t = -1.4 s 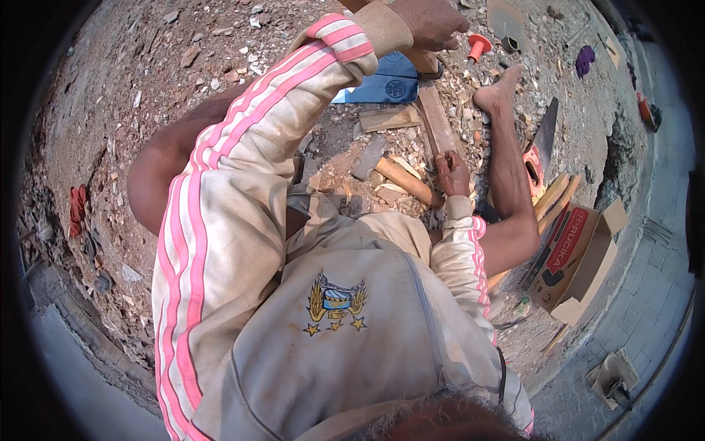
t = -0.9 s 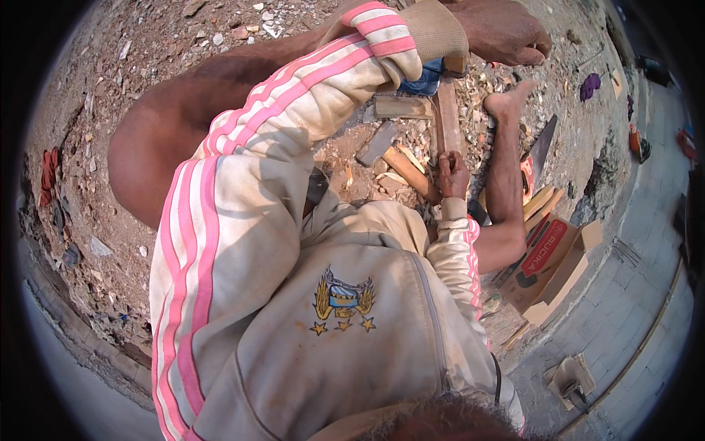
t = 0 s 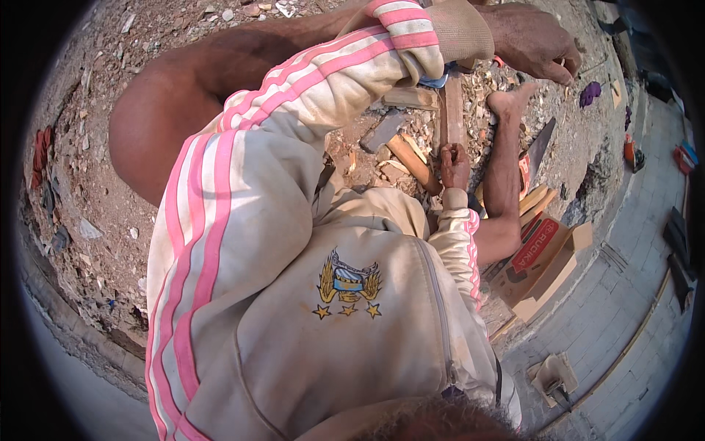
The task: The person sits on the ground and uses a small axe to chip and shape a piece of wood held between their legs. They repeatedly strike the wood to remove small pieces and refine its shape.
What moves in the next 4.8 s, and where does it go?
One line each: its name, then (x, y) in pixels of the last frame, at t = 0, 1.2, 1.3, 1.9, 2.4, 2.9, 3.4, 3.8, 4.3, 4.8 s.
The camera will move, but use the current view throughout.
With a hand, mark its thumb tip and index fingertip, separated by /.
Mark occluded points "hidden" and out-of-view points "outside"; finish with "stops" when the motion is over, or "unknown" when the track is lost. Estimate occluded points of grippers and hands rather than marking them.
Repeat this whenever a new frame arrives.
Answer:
small axe with orange and black handle: hidden hidden hidden hidden hidden hidden (448, 223) (446, 227) (444, 232) (442, 237)
small flat pale wood block: hidden (450, 129) (450, 129) (465, 135) (431, 78) (436, 92) (439, 110) (449, 113) (460, 117) (460, 117)
small grey-brown wood piece: hidden (468, 63) (468, 63) (468, 63) (468, 63) (468, 63) (468, 63) (468, 63) (477, 74) (487, 85)
left hand: (565, 82)/(560, 72) (474, 100)/(470, 92) (473, 101)/(468, 92) (464, 134)/(462, 125) (437, 82)/(436, 82) (445, 106)/(444, 94) (438, 120)/(438, 109) (469, 115)/(469, 105) (456, 56)/(453, 44) (486, 87)/(479, 77)
right hand: (445, 151)/(445, 150) (455, 141)/(458, 138) (453, 140)/(456, 137) (457, 148)/(463, 140) (523, 243)/(524, 239) (440, 223)/(451, 222) (437, 224)/(446, 226) (436, 230)/(438, 228) (425, 231)/(438, 229) (440, 232)/(444, 232)

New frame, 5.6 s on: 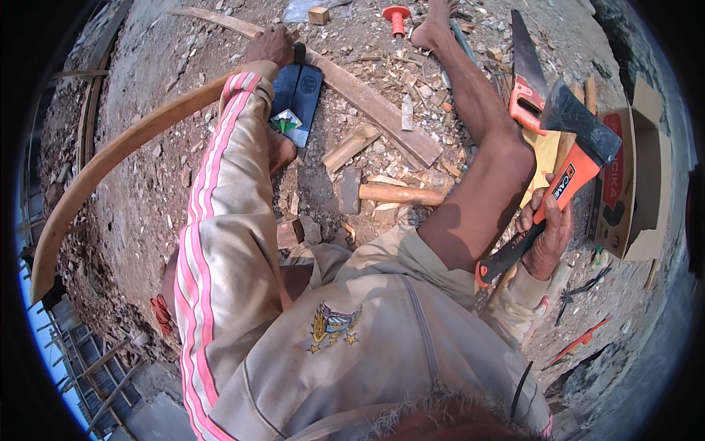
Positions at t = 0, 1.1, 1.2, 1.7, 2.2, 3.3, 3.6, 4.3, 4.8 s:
small axe with orange and black handle: (563, 187) (398, 116) (397, 115) (408, 112) (406, 106) (408, 106) (406, 110) (402, 114) (399, 125)
small grey-brown wood piece: hidden (366, 105) (367, 105) (373, 92) (373, 90) (369, 83) (372, 88) (367, 92) (357, 108)
left hand: (293, 34)/(279, 33) (362, 93)/(367, 102) (361, 94)/(365, 99) (381, 98)/(378, 85) (380, 96)/(375, 81) (376, 90)/(370, 73) (378, 98)/(370, 82) (320, 79)/(316, 73) (350, 95)/(349, 88)
right hand: (550, 194)/(547, 176) (392, 125)/(401, 120) (391, 124)/(400, 119) (399, 120)/(407, 118) (395, 114)/(405, 108) (393, 114)/(405, 107) (392, 121)/(404, 115) (392, 123)/(402, 117) (391, 136)/(402, 132)

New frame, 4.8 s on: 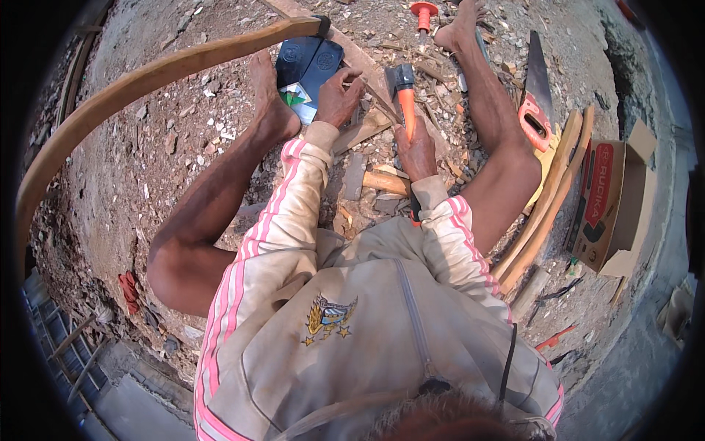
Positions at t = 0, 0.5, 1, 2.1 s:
small grey-brown wood piece: (370, 94) (357, 105) (352, 90) (379, 78)
left hand: (361, 79)/(359, 72) (364, 119)/(343, 112) (346, 98)/(348, 96) (376, 80)/(370, 73)

